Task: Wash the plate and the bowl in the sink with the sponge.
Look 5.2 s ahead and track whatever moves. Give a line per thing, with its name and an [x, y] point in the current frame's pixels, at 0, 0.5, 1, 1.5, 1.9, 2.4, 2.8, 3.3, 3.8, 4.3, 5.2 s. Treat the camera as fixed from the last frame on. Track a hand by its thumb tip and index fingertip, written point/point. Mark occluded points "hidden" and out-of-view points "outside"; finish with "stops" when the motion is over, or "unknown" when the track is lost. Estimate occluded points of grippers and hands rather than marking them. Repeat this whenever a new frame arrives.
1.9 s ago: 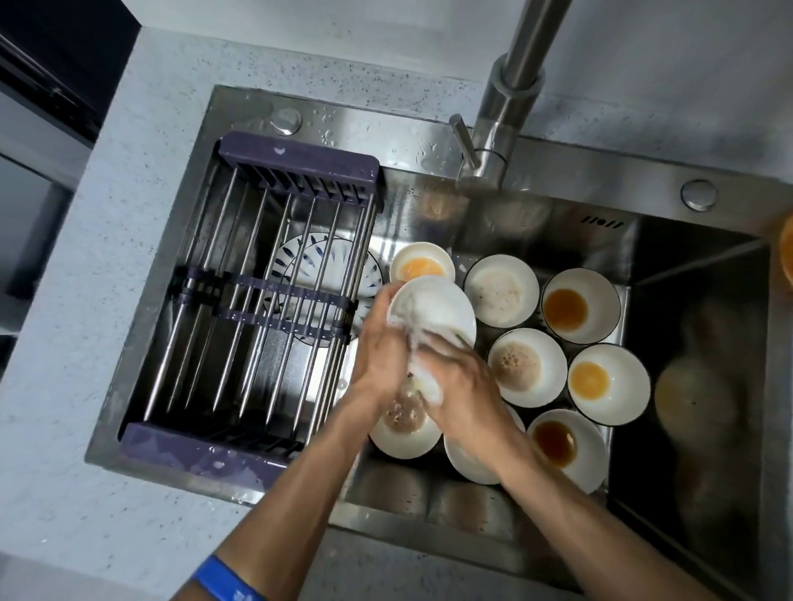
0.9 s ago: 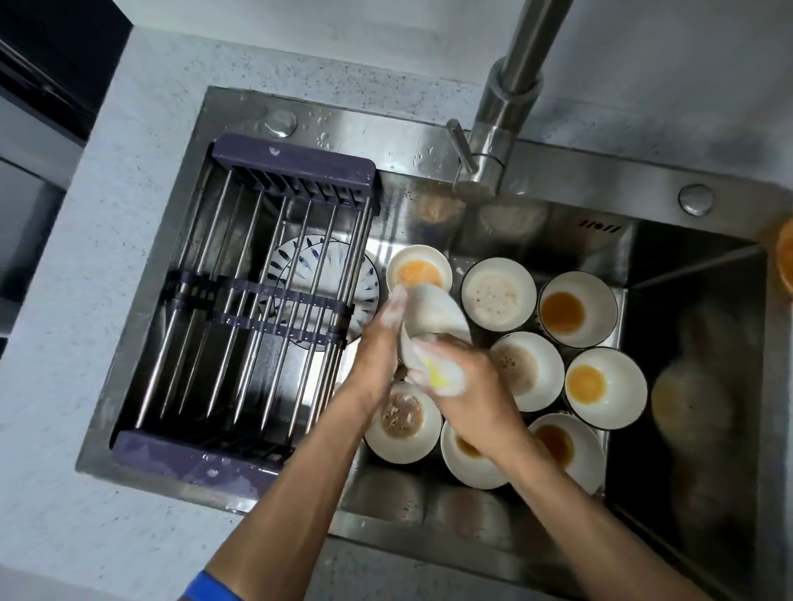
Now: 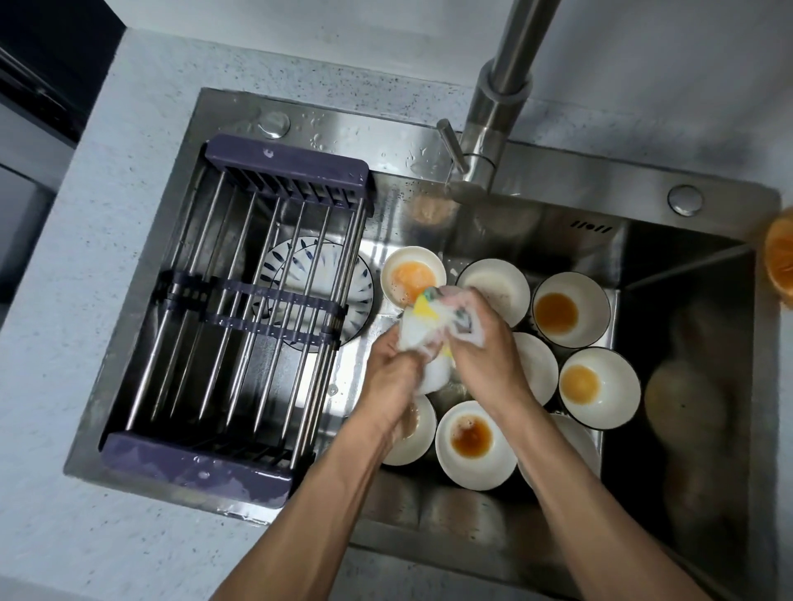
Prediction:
yellow and green sponge: [436, 317] [451, 357] [466, 361] [469, 384] [470, 399] [476, 403] [428, 376] [421, 367] [411, 384] [420, 406] [429, 400]
white bowl with red base mark: [424, 351] [424, 344] [405, 341] [429, 329] stops
white bowl with dark rim: [406, 431] [406, 431] [406, 431] [395, 429] [407, 432] [406, 411] [416, 387] [426, 369] [430, 362] [436, 363] [429, 361]
left hand: [432, 349]/[432, 322] [423, 330]/[431, 325] [425, 378]/[414, 365] [389, 404]/[374, 390] [391, 411]/[382, 387] [382, 398]/[424, 363] [388, 379]/[405, 343] [395, 381]/[403, 333] [392, 352]/[403, 319] [408, 356]/[423, 315] [406, 326]/[419, 326]
right hand: [442, 344]/[430, 316] [451, 378]/[454, 358] [464, 360]/[474, 345] [469, 377]/[479, 363] [467, 391]/[478, 378] [474, 397]/[487, 387] [432, 413]/[422, 405] [414, 394]/[411, 393] [408, 405]/[396, 396] [421, 442]/[405, 403] [412, 420]/[409, 374]

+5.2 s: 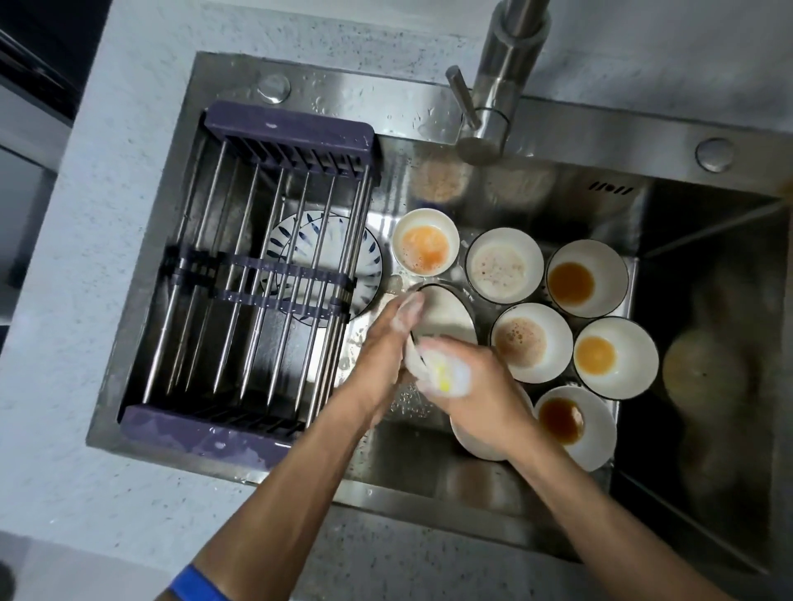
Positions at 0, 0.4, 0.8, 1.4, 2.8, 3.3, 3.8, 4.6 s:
yellow and green sponge: [441, 371] [506, 333] [438, 325] [434, 351] [478, 330] [484, 326] [484, 332] [449, 256]
white bowl with dark rim: [440, 330] [452, 356] [433, 364] [419, 336] [398, 384] stops
small bowl with blue motif: [425, 242] [425, 242] [425, 242] [425, 242] [425, 242] [425, 242] [433, 239] [434, 264]
left hand: [416, 297]/[429, 297] [457, 346]/[453, 330] [437, 362]/[441, 334] [411, 324]/[432, 314] [411, 307]/[406, 281] [414, 277]/[401, 271] [440, 255]/[407, 247] [422, 259]/[428, 230]
right hand: [423, 391]/[420, 345] [484, 315]/[490, 299] [440, 331]/[420, 297] [449, 388]/[432, 352] [480, 328]/[480, 300] [486, 321]/[486, 293] [489, 326]/[490, 297] [450, 293]/[450, 278]

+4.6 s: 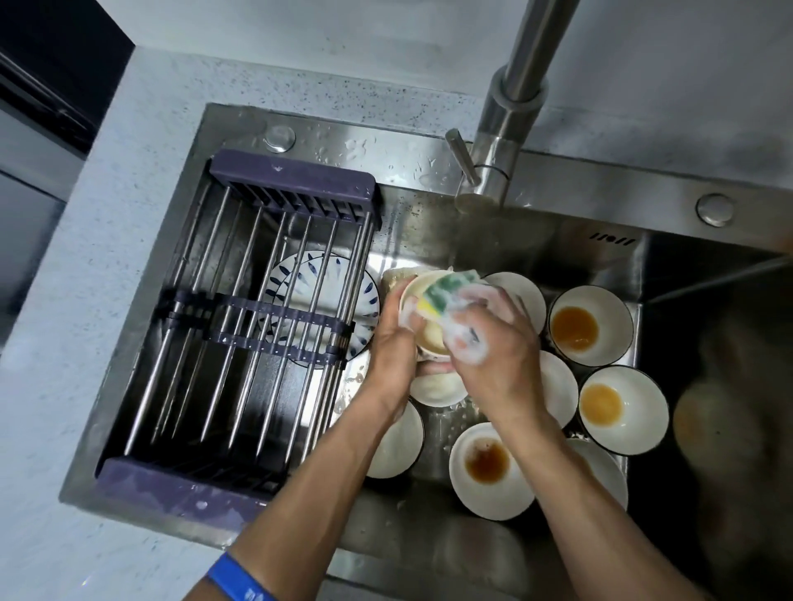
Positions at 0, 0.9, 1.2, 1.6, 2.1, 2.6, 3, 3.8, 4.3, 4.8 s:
yellow and green sponge: [449, 304] [438, 316] [425, 364] [475, 365] [471, 308] [443, 325] [479, 342] [554, 363] [558, 378] [562, 382]
small bowl with blue motif: [432, 312] [445, 311] [435, 323] [434, 343] [443, 361] [437, 359] [433, 337] [414, 286] stops
left hand: [421, 306]/[427, 276] [414, 338]/[433, 285] [398, 315]/[414, 285] [408, 301]/[443, 308] [459, 349]/[448, 336] [447, 363]/[460, 331] [444, 327]/[446, 308] [485, 306]/[471, 300] [473, 305]/[478, 270] [469, 318]/[505, 268]
right hand: [450, 341]/[450, 326] [427, 333]/[422, 315] [417, 393]/[418, 367] [428, 376]/[438, 330] [463, 301]/[463, 289] [441, 328]/[430, 294] [473, 348]/[477, 314] [551, 354]/[561, 336] [559, 366]/[572, 343] [548, 377]/[570, 363]

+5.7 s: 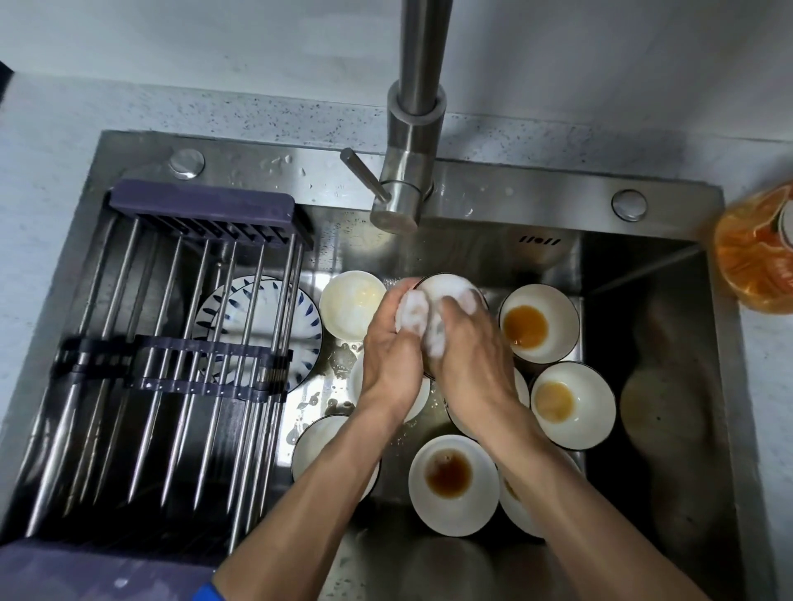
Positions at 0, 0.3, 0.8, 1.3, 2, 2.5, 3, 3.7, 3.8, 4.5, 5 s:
yellow and green sponge: [441, 322] [424, 349] [418, 376] [409, 384] [423, 380] [492, 326] [426, 320] [472, 319] [488, 324] [536, 401] [547, 421]
white bowl with dark rim: [449, 310] [435, 321] [423, 325] [401, 349] [428, 332] [423, 351] [422, 352] [427, 341] [437, 321] [447, 313] [447, 313]
yellow bowl with white inside: [512, 392] [512, 392] [512, 392] [512, 392] [512, 392] [512, 392] [512, 392] [512, 392] [512, 392] [511, 405] [506, 410]
left hand: [412, 312]/[426, 282] [395, 330]/[411, 295] [396, 325]/[414, 292] [376, 323]/[403, 286] [412, 305]/[419, 319] [433, 345]/[430, 328] [432, 358]/[437, 329] [433, 329]/[436, 308] [450, 342]/[458, 320] [465, 379]/[459, 370] [459, 385]/[458, 367]
right hand: [432, 333]/[435, 312] [410, 360]/[412, 353] [414, 401]/[393, 368] [414, 409]/[380, 382] [415, 394]/[403, 361] [467, 310]/[469, 292] [429, 318]/[425, 307] [471, 330]/[478, 294] [484, 326]/[490, 297] [534, 396]/[542, 362] [547, 406]/[552, 379]

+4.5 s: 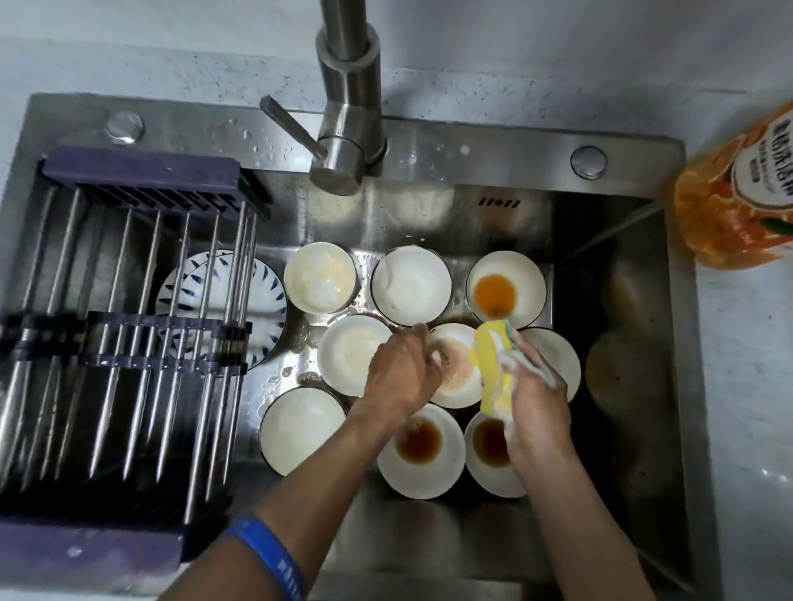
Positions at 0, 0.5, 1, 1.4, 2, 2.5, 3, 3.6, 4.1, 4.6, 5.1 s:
yellow and green sponge: [497, 366] [508, 385] [512, 396] [446, 352] [440, 335] [414, 369] [410, 379] [470, 382] [468, 317] [471, 361] [506, 374]
yellow bowl with white inside: [454, 364] [454, 367] [449, 369] [435, 354] [426, 349] [415, 342] [396, 359] [381, 380] [409, 374] [411, 386] [442, 374]
left hand: [430, 347]/[425, 338] [425, 354]/[426, 336] [402, 363]/[456, 339] [416, 337]/[421, 310] [424, 318]/[427, 300] [409, 315]/[415, 291] [401, 324]/[411, 293] [368, 322]/[407, 324] [452, 359]/[457, 348] [425, 346]/[440, 332] [435, 403]/[448, 382]
right hand: [495, 361]/[503, 327] [507, 370]/[514, 344] [518, 383]/[521, 362] [445, 382]/[449, 374] [426, 345]/[430, 327] [407, 397]/[396, 361] [413, 395]/[391, 373] [435, 354]/[426, 329] [465, 302]/[450, 281] [453, 377]/[454, 344] [504, 369]/[515, 338]

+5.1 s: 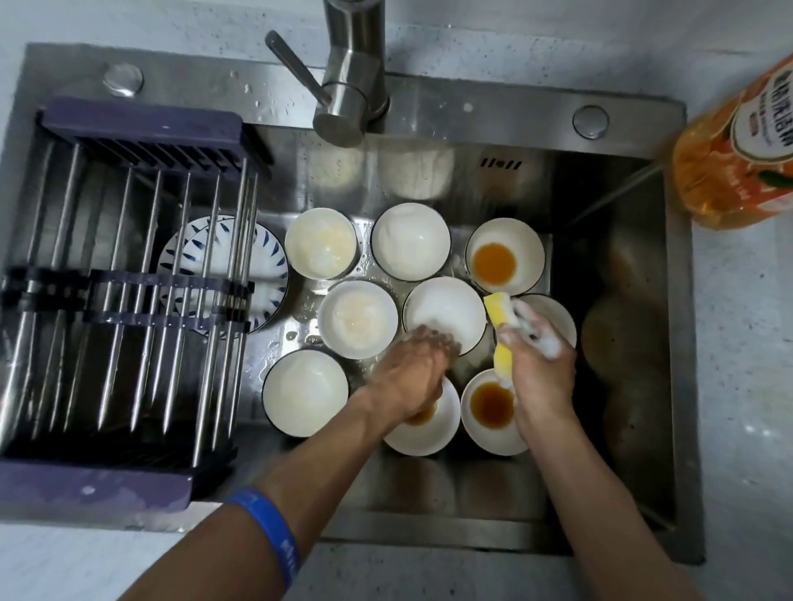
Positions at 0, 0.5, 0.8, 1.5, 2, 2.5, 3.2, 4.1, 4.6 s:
yellow and green sponge: [506, 332] [486, 356] [485, 364] [412, 354] [417, 317] [402, 337] [409, 355] [463, 346] [407, 283]
white bowl with red base mark: [424, 419] [423, 407] [418, 392] [412, 347] [415, 325] [414, 310] [401, 348] [397, 327] [392, 322]
left hand: [435, 364]/[448, 344] [410, 391]/[404, 366] [382, 387]/[432, 362] [382, 311]/[406, 316] [389, 300]/[409, 290] [380, 299]/[403, 280] [375, 324]/[401, 296] [380, 320]/[402, 305] [411, 330]/[411, 305]
right hand: [504, 328]/[515, 297] [481, 346]/[489, 319] [483, 353]/[491, 326] [404, 378]/[405, 370] [408, 339]/[423, 306] [404, 405]/[389, 357] [413, 404]/[383, 380] [433, 320]/[436, 298] [406, 310]/[391, 268]

